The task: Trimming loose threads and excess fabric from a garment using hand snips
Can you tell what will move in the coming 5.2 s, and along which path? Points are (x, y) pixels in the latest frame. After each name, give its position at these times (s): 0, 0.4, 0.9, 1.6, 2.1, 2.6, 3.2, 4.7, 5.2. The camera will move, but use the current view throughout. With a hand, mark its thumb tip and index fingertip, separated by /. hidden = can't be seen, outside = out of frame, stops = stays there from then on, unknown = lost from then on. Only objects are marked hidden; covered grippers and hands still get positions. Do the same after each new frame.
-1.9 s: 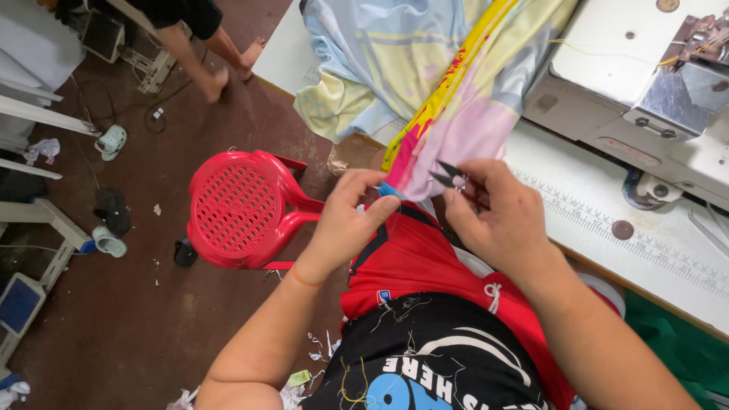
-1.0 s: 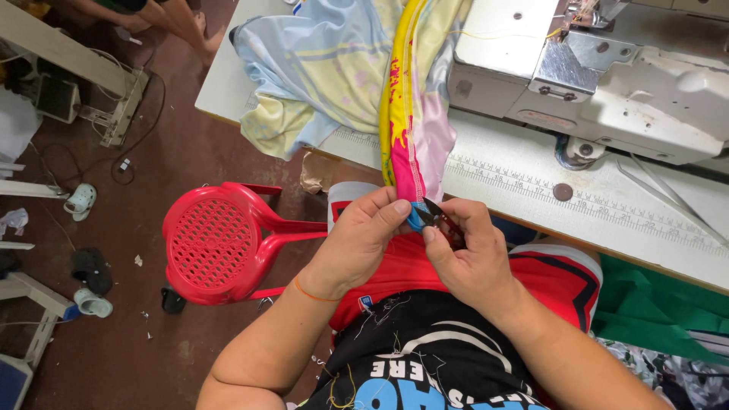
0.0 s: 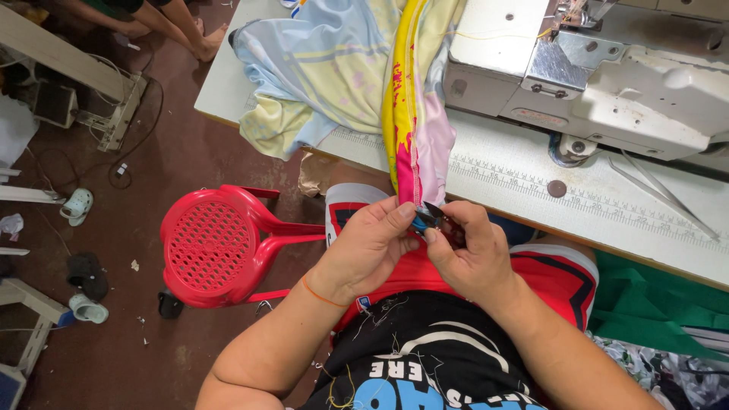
yellow, pink and blue jersey with pale inside: (364, 85) (364, 87) (366, 87) (365, 88) (367, 87) (404, 120) (322, 13) (333, 103) (332, 94)
dark thread snips: (442, 222) (452, 224) (447, 224) (489, 208) (457, 203) (504, 264) (490, 153) (398, 226) (502, 180)
left hand: (417, 205)/(428, 205) (421, 207)/(425, 208) (425, 214)/(429, 214) (427, 208)/(432, 192) (424, 243)/(427, 230) (395, 36)/(399, 63) outside outside (338, 145)/(344, 146)
right hand: (433, 233)/(445, 213) (443, 230)/(452, 213) (437, 230)/(441, 214) (484, 217)/(492, 195) (451, 214)/(460, 200) (486, 261)/(489, 252) (463, 135)/(474, 121) (413, 207)/(396, 199) (469, 181)/(492, 157)

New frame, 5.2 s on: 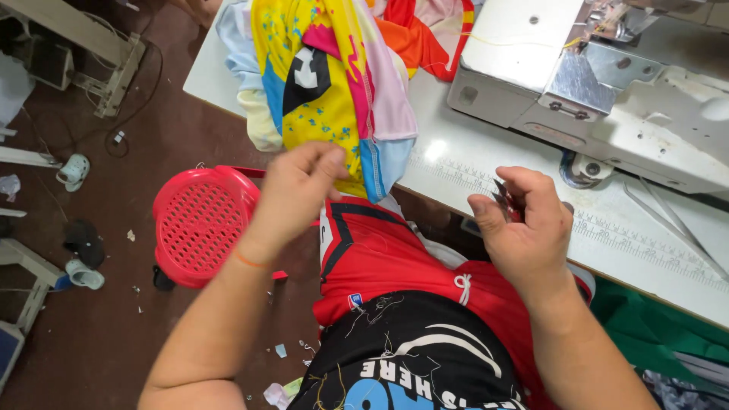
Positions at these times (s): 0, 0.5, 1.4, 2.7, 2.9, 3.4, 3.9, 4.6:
dark thread snips: (508, 203) (505, 196) (430, 172) (432, 169) (427, 174) stops
left hand: (334, 149)/(341, 149) (381, 150)/(378, 147) (405, 167)/(407, 164) (408, 163)/(407, 148) (405, 166)/(402, 149) (405, 171)/(401, 158) (408, 174)/(403, 155) (410, 179)/(404, 157)
right hand: (473, 200)/(500, 176) (490, 199)/(504, 176) (416, 177)/(418, 163) (422, 175)/(425, 161) (414, 177)/(419, 164) (414, 179)/(420, 172) (414, 183)/(423, 177) (415, 185)/(425, 176)

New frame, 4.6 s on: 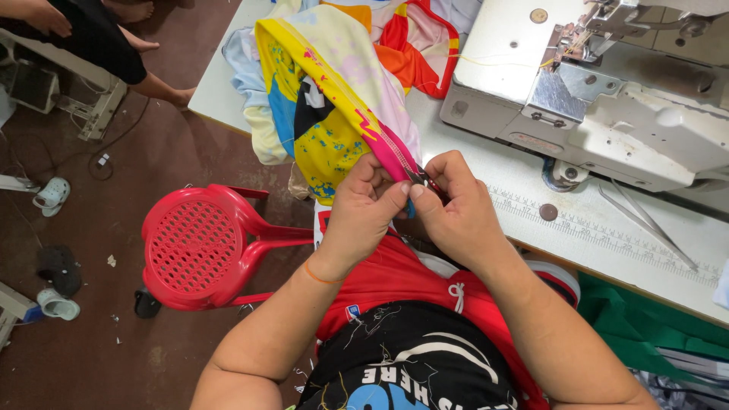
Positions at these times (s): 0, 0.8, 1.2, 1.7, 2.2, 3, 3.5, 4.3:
left hand: (410, 184)/(404, 165) (409, 187)/(401, 159) (387, 161)/(385, 140) (393, 167)/(383, 140) (402, 178)/(392, 148) (399, 179)/(386, 144) (402, 183)/(389, 146) (396, 178)/(386, 149)

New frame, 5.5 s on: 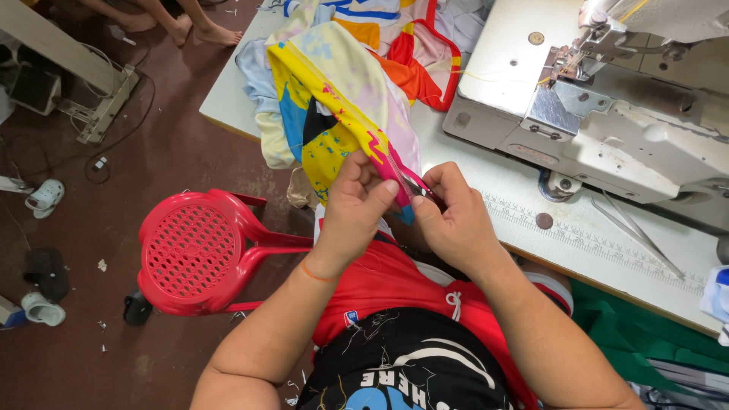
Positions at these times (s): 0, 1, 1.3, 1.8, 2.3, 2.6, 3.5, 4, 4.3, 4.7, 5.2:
dark thread snips: (423, 191) (456, 203) (461, 197) (491, 205) (455, 190) (452, 186) (455, 184) (457, 189) (455, 190) (454, 190) (450, 186)
left hand: (395, 180)/(388, 152) (414, 194)/(379, 135) (404, 178)/(366, 120) (433, 177)/(395, 116) (421, 176)/(396, 128) (421, 175)/(398, 129) (426, 177)/(404, 135) (427, 179)/(405, 137) (426, 181)/(404, 140) (428, 186)/(408, 144) (425, 188)/(406, 144)
right hand: (418, 199)/(422, 190) (438, 206)/(434, 190) (439, 194)/(438, 194) (482, 210)/(484, 187) (452, 198)/(448, 182) (448, 196)/(448, 182) (443, 186)/(443, 176) (445, 191)/(444, 178) (445, 192)/(443, 179) (442, 190)/(440, 178) (438, 189)/(436, 178)

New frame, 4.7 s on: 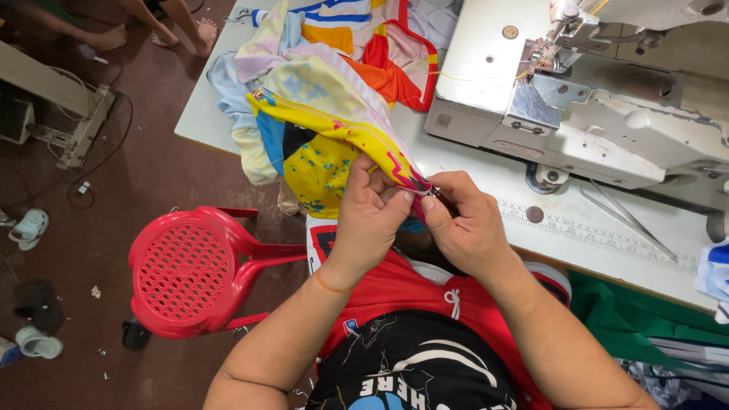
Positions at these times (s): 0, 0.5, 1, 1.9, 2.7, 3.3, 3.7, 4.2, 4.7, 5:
dark thread snips: (439, 195) (434, 191) (429, 189) (416, 181) (415, 179) (416, 179) (414, 176) (411, 176) (410, 173) (414, 178)
left hand: (413, 191)/(388, 150) (410, 194)/(386, 151) (411, 196)/(389, 154) (390, 173)/(375, 141) (395, 177)/(376, 143) (400, 181)/(380, 148) (383, 173)/(375, 145) (382, 166)/(367, 135) (388, 170)/(373, 138) (388, 169)/(373, 138)
right hand: (427, 196)/(424, 184) (422, 195)/(420, 184) (419, 193)/(418, 180) (409, 187)/(410, 174) (409, 185)/(412, 172) (408, 182)/(409, 171) (408, 182)/(408, 174) (401, 181)/(404, 169) (405, 178)/(405, 170) (406, 185)/(407, 173)

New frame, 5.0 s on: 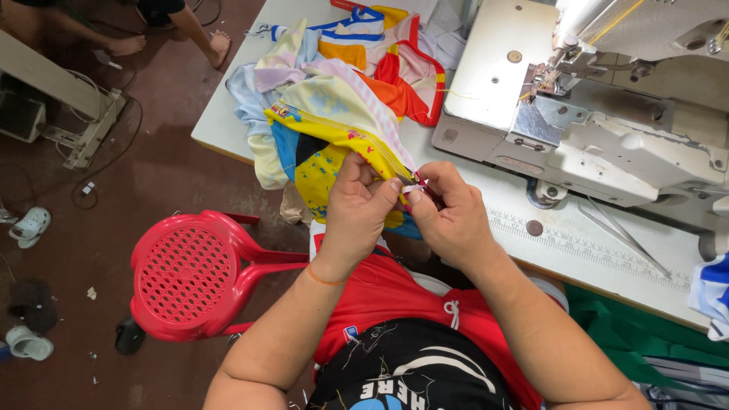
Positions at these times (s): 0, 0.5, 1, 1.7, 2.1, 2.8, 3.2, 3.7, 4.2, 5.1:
yellow, pink and blue jersey with pale inside: (330, 136) (330, 136) (330, 135) (331, 136) (331, 137) (328, 137) (326, 136) (331, 140) (331, 141) (363, 166)
dark thread snips: (423, 188) (420, 186) (418, 184) (418, 184) (419, 184) (412, 180) (412, 178) (416, 180) (414, 178) (546, 180)
left hand: (397, 179)/(384, 149) (399, 184)/(385, 151) (400, 185)/(384, 151) (402, 188)/(389, 156) (404, 189)/(392, 158) (392, 175)/(381, 153) (393, 175)/(381, 152) (398, 179)/(386, 159) (400, 183)/(389, 162) (264, 124)/(276, 147)
right hand: (415, 194)/(416, 183) (413, 192)/(416, 181) (412, 192)/(414, 182) (413, 190)/(414, 181) (414, 188)/(413, 181) (408, 185)/(409, 174) (407, 185)/(410, 173) (408, 186)/(409, 176) (410, 184)/(410, 177) (517, 174)/(523, 175)

